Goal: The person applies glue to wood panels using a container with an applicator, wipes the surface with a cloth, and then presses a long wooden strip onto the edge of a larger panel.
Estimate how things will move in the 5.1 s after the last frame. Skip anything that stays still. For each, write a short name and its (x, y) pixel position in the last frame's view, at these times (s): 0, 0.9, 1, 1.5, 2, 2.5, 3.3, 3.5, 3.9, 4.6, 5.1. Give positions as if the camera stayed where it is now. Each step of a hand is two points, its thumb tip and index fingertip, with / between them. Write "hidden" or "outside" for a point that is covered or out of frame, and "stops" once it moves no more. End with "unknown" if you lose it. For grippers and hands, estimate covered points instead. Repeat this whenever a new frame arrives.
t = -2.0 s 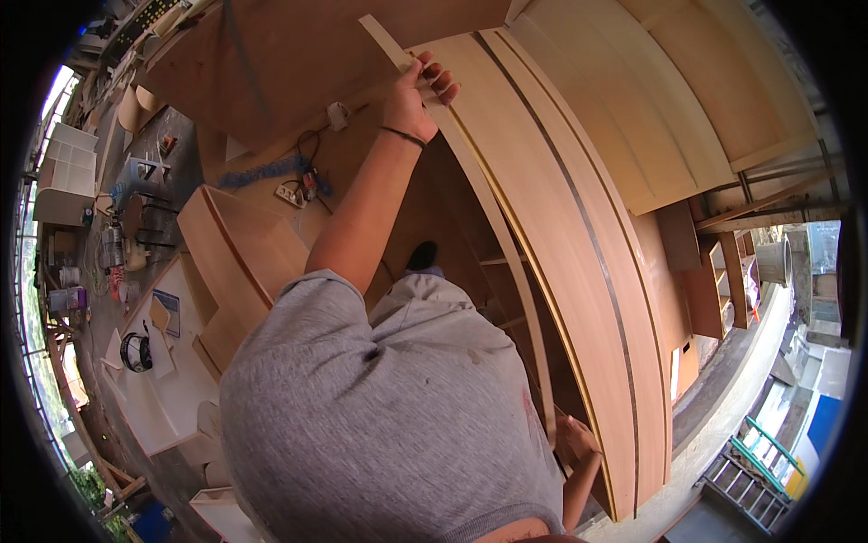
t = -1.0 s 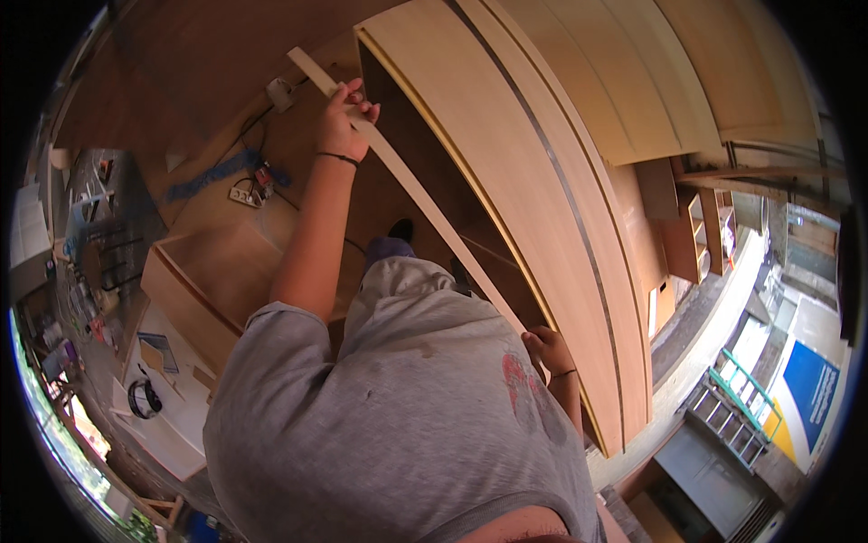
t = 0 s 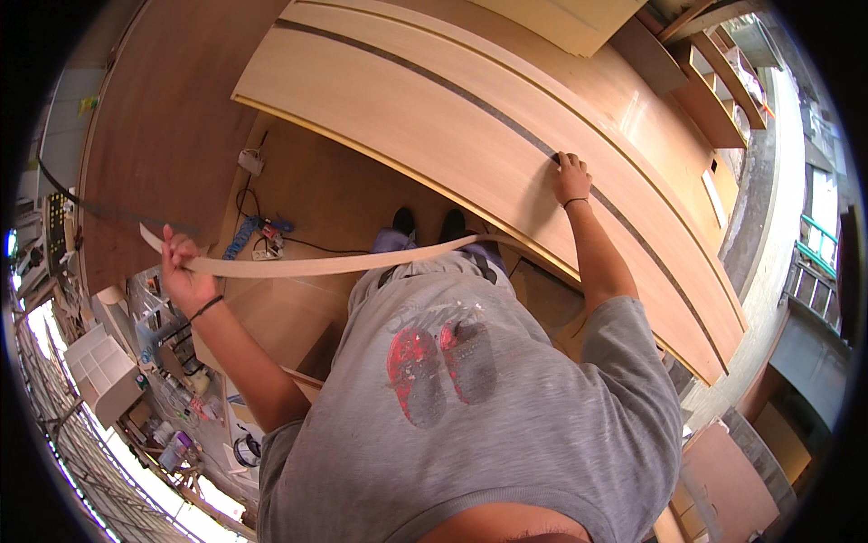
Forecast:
light wood veneer edge strip: (366, 262) (366, 269) (367, 268) (354, 264) (347, 232) (349, 172) (376, 149) stops
dark-backed veneer edge strip: (522, 132) (521, 153) (521, 153) (506, 136) (495, 110) (475, 82) stops
left hand: (163, 244)/(167, 224) (159, 246)/(163, 225) (160, 246)/(164, 225) (169, 243)/(172, 225) (188, 211)/(195, 196) (241, 134)/(251, 121) (275, 105)/(281, 106) (286, 103)/(290, 107) (288, 104)/(290, 108) (285, 104)/(286, 107) (275, 100)/(276, 104)
right hand: (556, 170)/(560, 154) (550, 179)/(547, 174) (550, 179)/(547, 174) (557, 172)/(554, 171) (546, 148)/(547, 133) (433, 204)/(433, 182) (452, 190)/(464, 200) stops

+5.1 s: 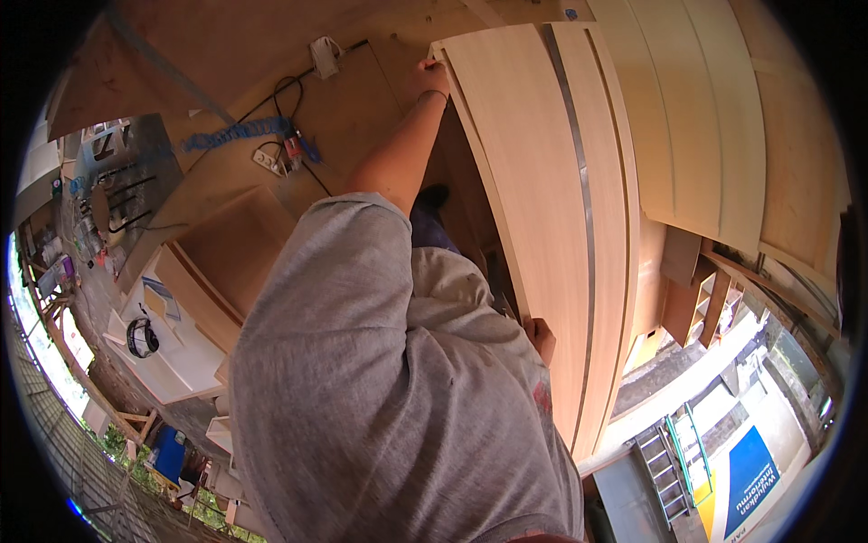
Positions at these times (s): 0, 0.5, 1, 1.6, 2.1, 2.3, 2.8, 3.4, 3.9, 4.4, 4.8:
light wood veneer edge strip: (509, 247) (512, 255) (518, 272) (519, 292) (524, 309) (524, 310) (520, 307) (517, 299) (516, 300) (514, 294) (507, 298)
left hand: (438, 65)/(435, 67) (469, 125)/(464, 128) (482, 159)/(478, 163) (478, 163)/(471, 168) (486, 186)/(478, 190) (485, 184)/(478, 188) (503, 241)/(496, 242) (483, 258)/(497, 237) (478, 268)/(499, 245) (498, 266)/(494, 254) (498, 263)/(493, 257)
right hand: (529, 317)/(528, 324) (532, 311)/(531, 319) (528, 301)/(528, 305) (532, 350)/(531, 354) (539, 348)/(537, 350) (537, 345)/(536, 347) (529, 335)/(531, 329) (522, 335)/(526, 323) (518, 334)/(523, 320) (518, 336)/(524, 326) (518, 357)/(529, 368)

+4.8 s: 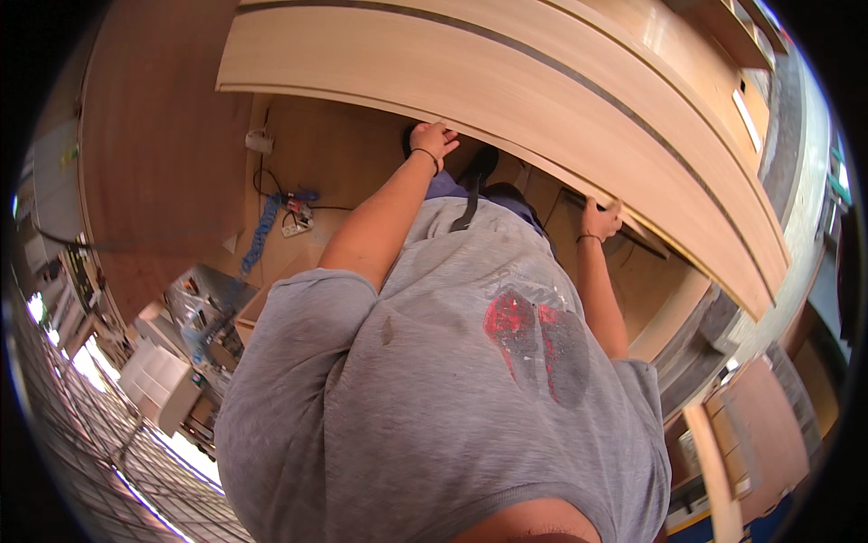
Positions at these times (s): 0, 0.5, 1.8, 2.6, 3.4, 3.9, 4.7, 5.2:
light wood veneer edge strip: (502, 144) (505, 143) (550, 158) (556, 158) (568, 165) (557, 157) (590, 171) (597, 192)
left hand: (446, 122)/(440, 123) (453, 119)/(452, 124) (457, 122)/(447, 104) (493, 140)/(493, 119) (540, 151)/(538, 152) (532, 142)/(529, 143) (573, 145)/(558, 147) (553, 154)/(548, 164)
right hand: (591, 197)/(619, 202) (633, 280)/(641, 291) (694, 264)/(702, 276) (696, 257)/(702, 264) (692, 255)/(698, 262) (688, 255)/(691, 253) (755, 333)/(755, 333) (734, 297)/(735, 292)

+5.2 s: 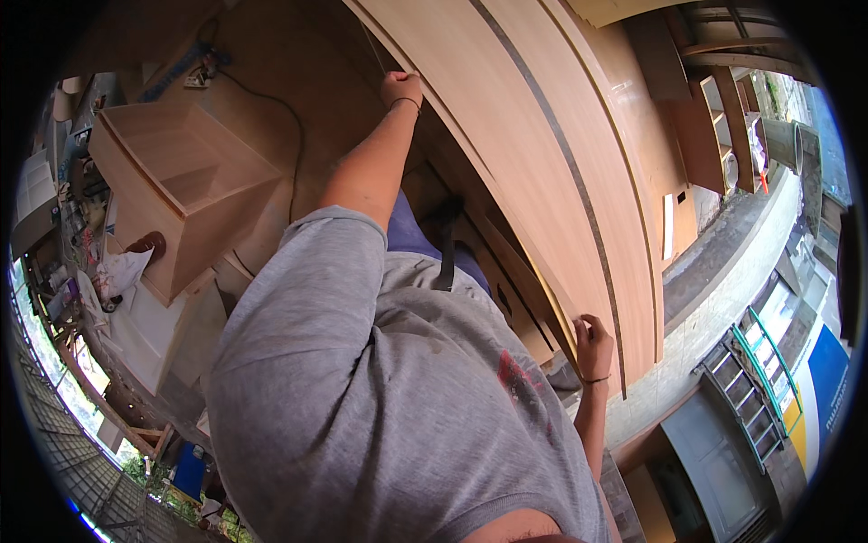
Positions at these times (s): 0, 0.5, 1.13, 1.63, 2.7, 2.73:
light wood veneer edge strip: (437, 106) (472, 155) (485, 167) (488, 173) (487, 165) (487, 162)
left hand: (419, 74)/(409, 81) (465, 143)/(458, 148) (483, 163)/(472, 165) (490, 176)/(483, 166) (472, 179)/(487, 160) (467, 173)/(483, 154)
right hand: (579, 322)/(583, 319) (571, 315)/(576, 313) (569, 316)/(575, 308) (561, 313)/(564, 302) stops

